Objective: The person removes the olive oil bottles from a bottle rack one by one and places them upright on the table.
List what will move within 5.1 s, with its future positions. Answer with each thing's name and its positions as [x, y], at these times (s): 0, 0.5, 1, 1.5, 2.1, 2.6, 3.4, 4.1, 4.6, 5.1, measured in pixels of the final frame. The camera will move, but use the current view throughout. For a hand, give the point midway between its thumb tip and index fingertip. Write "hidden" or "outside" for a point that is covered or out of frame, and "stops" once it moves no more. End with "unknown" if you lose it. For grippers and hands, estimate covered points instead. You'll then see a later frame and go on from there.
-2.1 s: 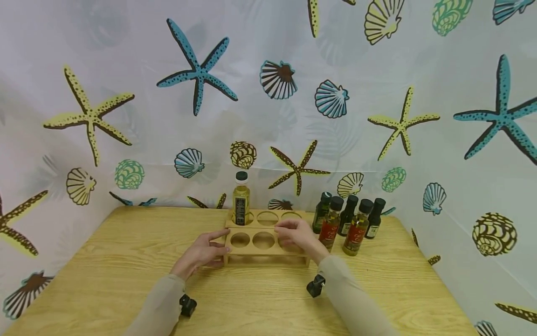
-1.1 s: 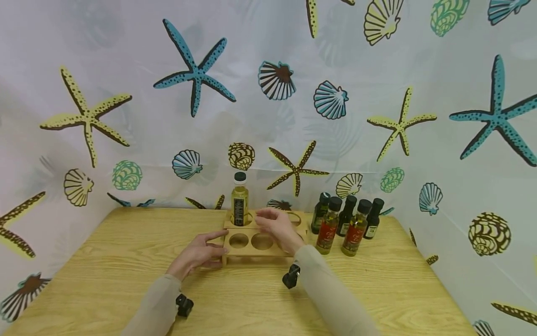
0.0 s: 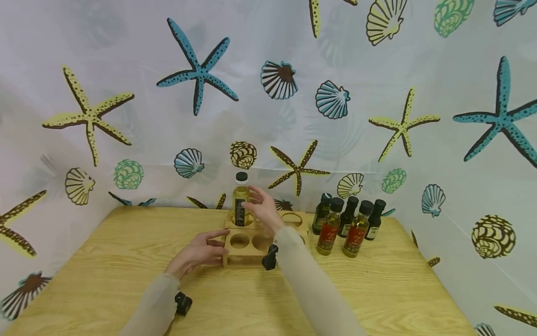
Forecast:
clear bottle of yellow olive oil with black label: [241, 203] [241, 202] [242, 203] [246, 199] [257, 195] [269, 198] [284, 208] [297, 213] [309, 217] [322, 219]
right hand: [234, 191] [232, 190] [236, 190] [239, 185] [252, 182] [262, 183] [276, 190] [288, 194] [298, 198] [310, 202]

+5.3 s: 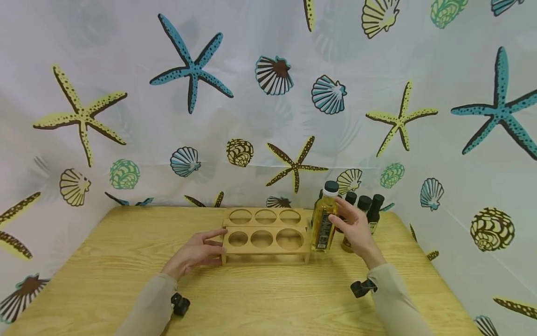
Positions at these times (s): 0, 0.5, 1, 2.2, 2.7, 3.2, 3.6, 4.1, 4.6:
clear bottle of yellow olive oil with black label: [324, 218] [335, 222] [349, 228] [366, 231] [374, 236] [381, 233] [383, 231] [384, 228] [386, 225]
right hand: [311, 202] [323, 206] [335, 211] [351, 216] [358, 219] [364, 217] [367, 214] [369, 211] [368, 209]

